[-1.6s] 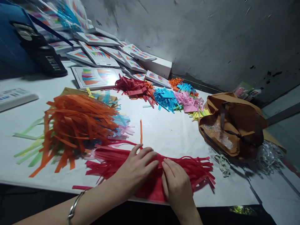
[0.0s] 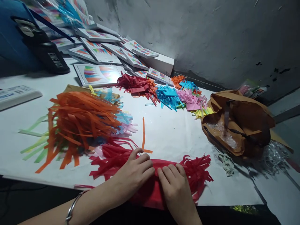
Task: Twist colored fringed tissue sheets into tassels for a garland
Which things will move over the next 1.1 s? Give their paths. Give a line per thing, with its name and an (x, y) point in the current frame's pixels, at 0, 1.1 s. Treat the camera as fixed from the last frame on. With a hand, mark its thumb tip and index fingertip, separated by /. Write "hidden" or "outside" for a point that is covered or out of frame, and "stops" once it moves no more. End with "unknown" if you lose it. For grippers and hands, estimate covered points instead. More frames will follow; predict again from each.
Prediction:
left hand: (153, 169)/(151, 176) (156, 167)/(155, 171)

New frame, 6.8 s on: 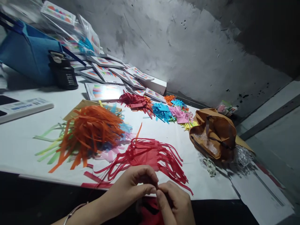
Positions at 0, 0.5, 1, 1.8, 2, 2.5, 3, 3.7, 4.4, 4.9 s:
red fringed tissue tassel: (151, 207) (143, 205) (108, 127) (98, 119) stops
red fringed tissue tassel: (145, 156) (145, 156) (143, 155) (148, 167) (150, 167) (149, 165) (150, 163) (147, 172) (146, 169) (147, 175)
left hand: (155, 190)/(156, 188) (146, 181)/(150, 185) (76, 100)/(77, 93) (130, 142)/(130, 133) (141, 178)/(148, 166) (139, 161)/(138, 168) (142, 157)/(139, 163) (138, 171)/(138, 177) (140, 170)/(140, 164) (139, 171)/(140, 176)

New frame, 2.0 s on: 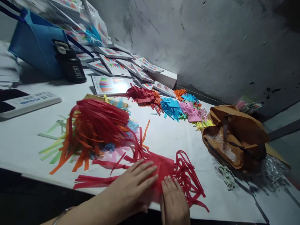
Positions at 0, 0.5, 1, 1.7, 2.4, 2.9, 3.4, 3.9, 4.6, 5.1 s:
red fringed tissue tassel: (157, 174) (156, 170) (157, 168) (153, 180) (152, 175) (153, 184) (154, 182) (151, 184) (157, 185) (156, 199)
left hand: (146, 186)/(155, 172) (145, 164)/(144, 172) (148, 159)/(145, 166) (144, 177)/(143, 184) (146, 174)/(146, 168) (144, 177)/(145, 183) (146, 176)/(148, 181) (147, 179)/(148, 186) (151, 178)/(151, 181) (150, 193)/(152, 202)
right hand: (167, 195)/(161, 183) (168, 170)/(165, 175) (169, 175)/(165, 167) (166, 186)/(161, 187) (160, 181)/(155, 183) (167, 190)/(161, 189) (166, 188)/(158, 183) (157, 186)/(151, 188) (169, 187)/(162, 188) (167, 199)/(160, 195)

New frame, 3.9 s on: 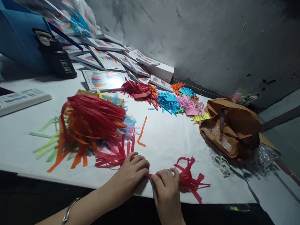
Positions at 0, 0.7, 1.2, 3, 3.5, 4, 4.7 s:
red fringed tissue tassel: (150, 176) (156, 177) (155, 189) hidden hidden (214, 180) (190, 195)
left hand: (146, 172)/(148, 178) (150, 171)/(150, 174) (149, 184)/(152, 192) (228, 156)/(218, 160) (219, 131)/(217, 127) (222, 141)/(217, 137) (193, 185)/(186, 176)
right hand: (156, 177)/(151, 179) (168, 178)/(162, 179) (166, 188)/(159, 186) unknown

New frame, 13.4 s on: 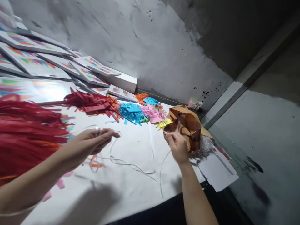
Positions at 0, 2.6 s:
thin white string: (136, 167) (127, 135)
right hand: (168, 135)/(166, 139) (156, 144)/(155, 141)

